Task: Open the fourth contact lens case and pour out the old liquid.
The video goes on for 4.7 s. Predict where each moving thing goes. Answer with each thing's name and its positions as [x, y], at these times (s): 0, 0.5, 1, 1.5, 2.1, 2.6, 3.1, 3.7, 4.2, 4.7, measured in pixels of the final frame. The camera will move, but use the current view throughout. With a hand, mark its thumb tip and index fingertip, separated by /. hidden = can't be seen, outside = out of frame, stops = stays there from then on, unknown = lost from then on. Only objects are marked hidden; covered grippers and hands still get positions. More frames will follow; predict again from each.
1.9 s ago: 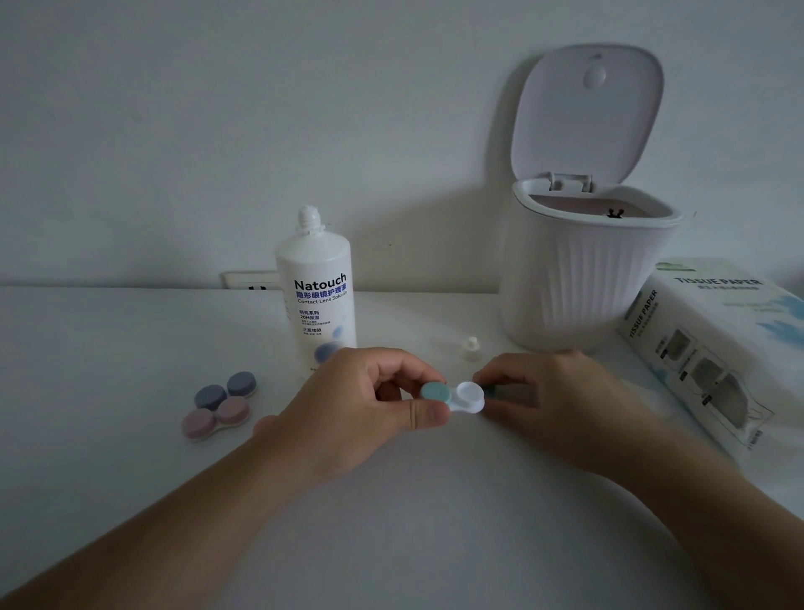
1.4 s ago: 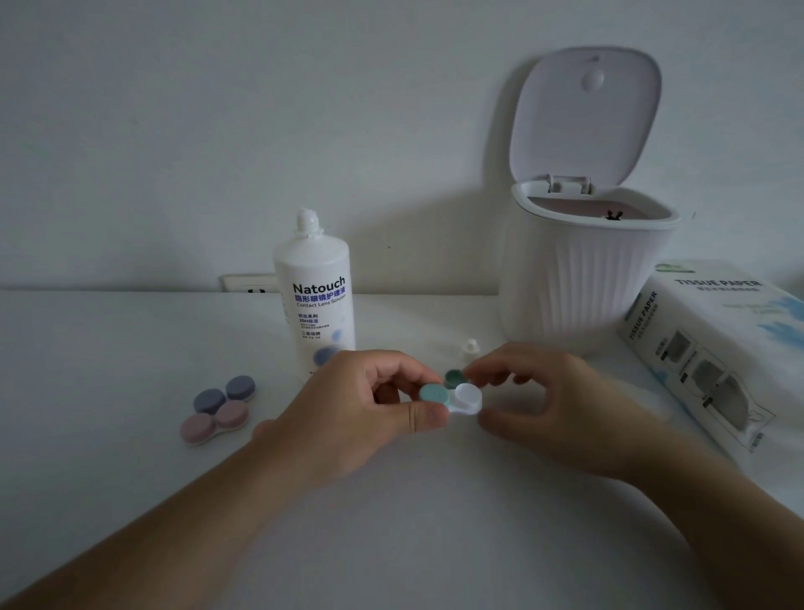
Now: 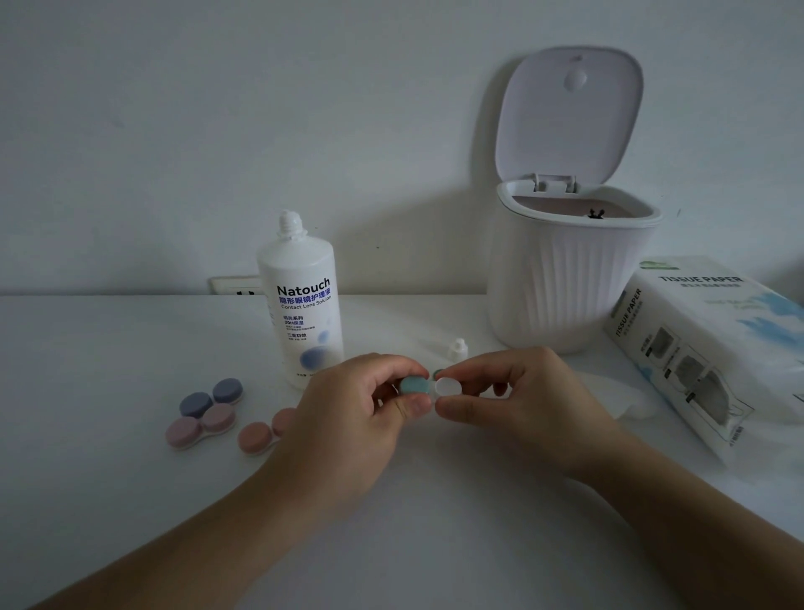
white contact lens case base: [432, 390] [436, 407] [433, 402] [436, 409] [438, 416] [439, 414] [437, 416] [434, 415] [440, 410] [439, 408]
green lens case cap: [416, 385] [417, 406] [415, 398] [417, 410] [416, 417] [416, 414] [414, 417] [414, 417] [418, 409] [420, 408]
left hand: [424, 396]/[431, 380] [429, 426]/[434, 397] [420, 409]/[431, 394] [438, 419]/[416, 407] [439, 422]/[391, 408] [431, 425]/[381, 416] [435, 422]/[377, 418] [438, 436]/[385, 410] [450, 439]/[400, 399] [447, 427]/[440, 383]
right hand: [435, 401]/[432, 382] [442, 418]/[433, 397] [436, 412]/[435, 388] [440, 420]/[430, 396] [440, 428]/[433, 400] [442, 423]/[432, 396] [450, 427]/[431, 400] [439, 427]/[431, 402] [451, 422]/[434, 399] [445, 421]/[435, 397]

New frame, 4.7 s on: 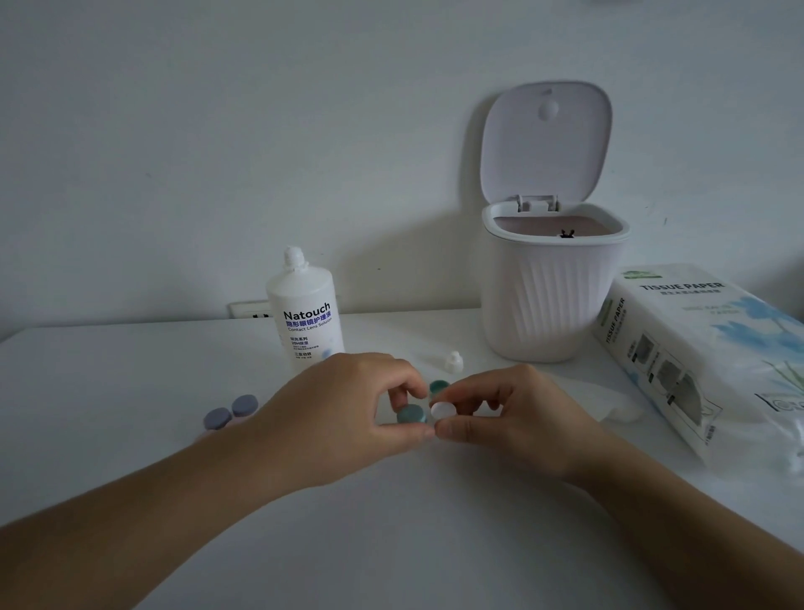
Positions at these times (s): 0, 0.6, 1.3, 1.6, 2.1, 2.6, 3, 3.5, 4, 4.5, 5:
white contact lens case base: [428, 415] [432, 414] [430, 411] [431, 412] [432, 411] [434, 404] [434, 404] [431, 408] [422, 408] [419, 405] [474, 250]
green lens case cap: [411, 415] [414, 416] [410, 409] [412, 412] [409, 388] [386, 411] [396, 422] stops
folded white tissue: [603, 401] [603, 401] [603, 401] [603, 401] [603, 401] [603, 401] [603, 401] [603, 401] [570, 403] [540, 404] [536, 392]
left hand: [434, 432]/[429, 393] [439, 441]/[450, 381] [445, 430]/[417, 407] [440, 446]/[418, 410] [432, 411]/[414, 386] [393, 427]/[385, 403] [411, 427]/[397, 409] [425, 432]/[420, 401] [418, 421]/[412, 404] [412, 414]/[406, 401] [472, 253]/[463, 253]
right hand: [434, 427]/[424, 405] [443, 421]/[428, 402] [434, 423]/[429, 404] [437, 423]/[430, 404] [437, 422]/[430, 398] [442, 415]/[439, 398] [443, 416]/[438, 398] [441, 418]/[433, 404] [466, 387]/[463, 352] [541, 400]/[564, 411] [538, 386]/[537, 391]

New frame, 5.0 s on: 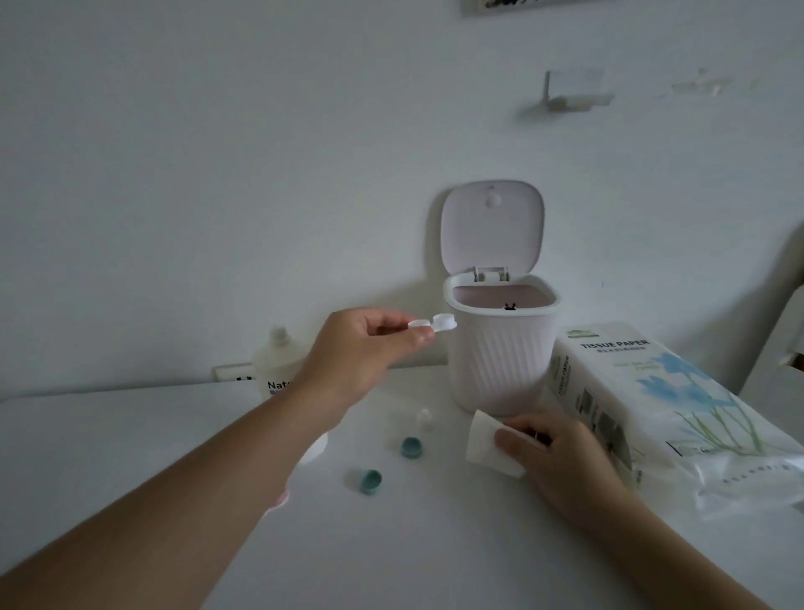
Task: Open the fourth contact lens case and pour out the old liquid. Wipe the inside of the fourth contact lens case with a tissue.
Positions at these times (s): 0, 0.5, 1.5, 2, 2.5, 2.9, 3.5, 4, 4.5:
white contact lens case base: [432, 325] [462, 276] [481, 282] [491, 284] [434, 285] [430, 434] [430, 442] [428, 450] [433, 461]
folded white tissue: [494, 445] [498, 440] [504, 437] [503, 437] [507, 424] [474, 397] [445, 445] [442, 451] [447, 467]
left hand: [430, 328]/[423, 326] [464, 285]/[458, 275] [455, 258]/[463, 276] [466, 263]/[476, 277] [433, 297]/[425, 286] [426, 456]/[423, 427] [428, 459]/[429, 429] [432, 470]/[433, 436] [438, 481]/[437, 450]
right hand: [497, 439]/[495, 444] [497, 432]/[497, 436] [499, 427]/[502, 435] [500, 425]/[501, 431] [508, 415]/[507, 424] [491, 387]/[481, 384] [470, 438]/[453, 426] [466, 418]/[460, 453] [446, 459]/[439, 474]

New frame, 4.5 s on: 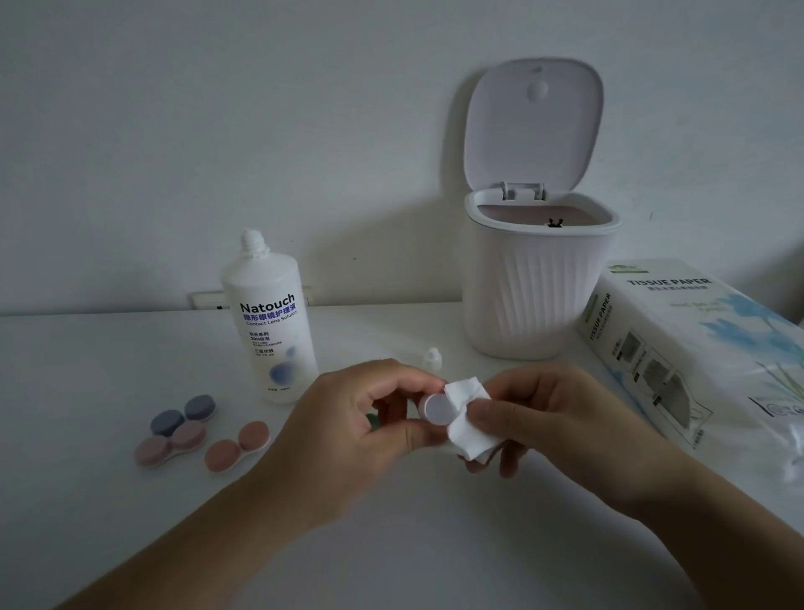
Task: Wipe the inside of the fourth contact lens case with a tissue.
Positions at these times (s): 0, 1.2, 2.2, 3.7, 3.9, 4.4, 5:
white contact lens case base: [448, 410] [443, 391] [440, 402] [440, 406] [442, 432] [441, 434] [430, 387]
folded white tissue: [471, 419] [470, 392] [458, 394] [467, 432] [471, 426] [474, 465] [491, 372]
left hand: [453, 434]/[454, 396] [448, 411]/[443, 380] [437, 422]/[433, 389] [439, 408]/[444, 384] [452, 460]/[438, 421] [437, 444]/[447, 412] [432, 414]/[416, 388]
right hand: [465, 408]/[454, 425] [482, 379]/[457, 369] [475, 380]/[445, 376] [454, 417]/[447, 451] [457, 412]/[456, 447] [452, 445]/[467, 480] [495, 361]/[483, 356]

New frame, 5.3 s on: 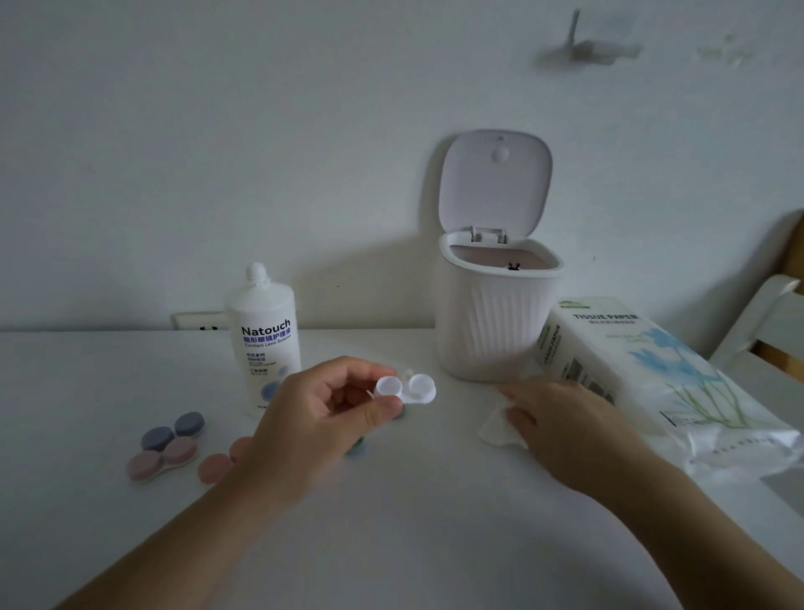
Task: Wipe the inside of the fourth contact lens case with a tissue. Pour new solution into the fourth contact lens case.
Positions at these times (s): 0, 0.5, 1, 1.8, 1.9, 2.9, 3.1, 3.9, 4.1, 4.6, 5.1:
white contact lens case base: [404, 390] [399, 381] [415, 398] [413, 398] [412, 398] [415, 381] [413, 384] [416, 382] stops
folded white tissue: [504, 425] hidden hidden [533, 389] stops
Natouch lens solution bottle: [265, 345] [265, 345] [265, 345] [265, 345] [267, 345] [317, 360] [306, 356] [313, 353] [310, 350] [301, 359] [324, 358]
left hand: [400, 402]/[400, 373] [387, 394]/[390, 370] [402, 393]/[388, 369] [291, 350]/[233, 315] [302, 355]/[249, 329] [316, 402]/[315, 326] [314, 392]/[299, 318] [341, 382]/[297, 329] [324, 384]/[302, 325] [311, 360]/[317, 342] [337, 403]/[326, 334]
right hand: [509, 397]/[502, 394] [416, 393]/[406, 371] [428, 408]/[415, 394] [418, 402]/[412, 390] [424, 399]/[412, 390] [433, 398]/[420, 370] [429, 401]/[416, 375] [429, 397]/[418, 370] [434, 393]/[420, 369] stops

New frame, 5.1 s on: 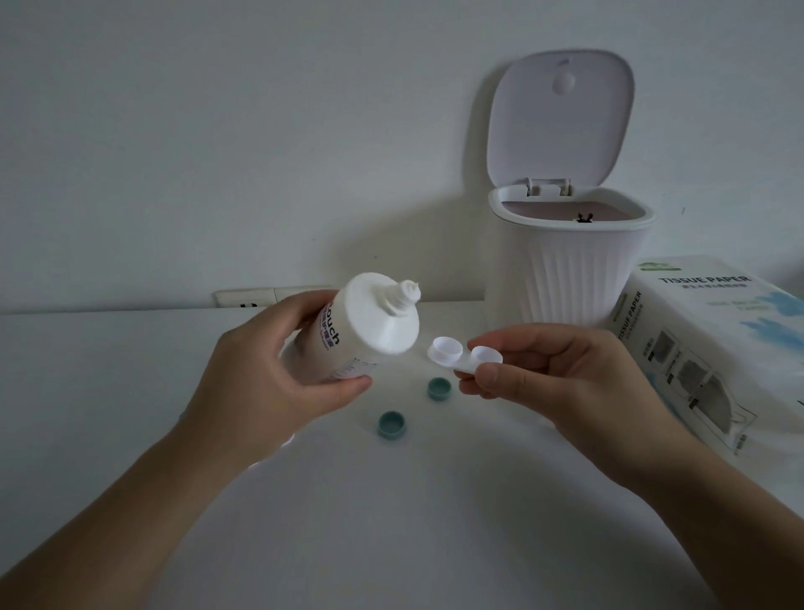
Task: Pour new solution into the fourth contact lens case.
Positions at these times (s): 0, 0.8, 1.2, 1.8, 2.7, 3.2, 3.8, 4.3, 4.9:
white contact lens case base: [465, 357] [450, 386] [447, 394] [444, 396] [442, 398] [443, 399] [445, 395] [449, 383] [448, 388]
Natouch lens solution bottle: [354, 333] [345, 349] [337, 345] [338, 343] [340, 341] [340, 342] [340, 340] [335, 334] [340, 341]
left hand: [372, 385]/[356, 306] [325, 388]/[344, 317] [304, 379]/[341, 312] [300, 382]/[340, 313] [298, 371]/[340, 308] [296, 377]/[340, 309] [301, 373]/[341, 306] [315, 372]/[336, 303] [309, 377]/[342, 311]
right hand: [489, 374]/[467, 342] [458, 403]/[452, 372] [455, 412]/[451, 386] [451, 410]/[447, 388] [453, 413]/[448, 391] [451, 413]/[446, 392] [455, 407]/[450, 386] [461, 396]/[456, 380] [458, 403]/[453, 381]

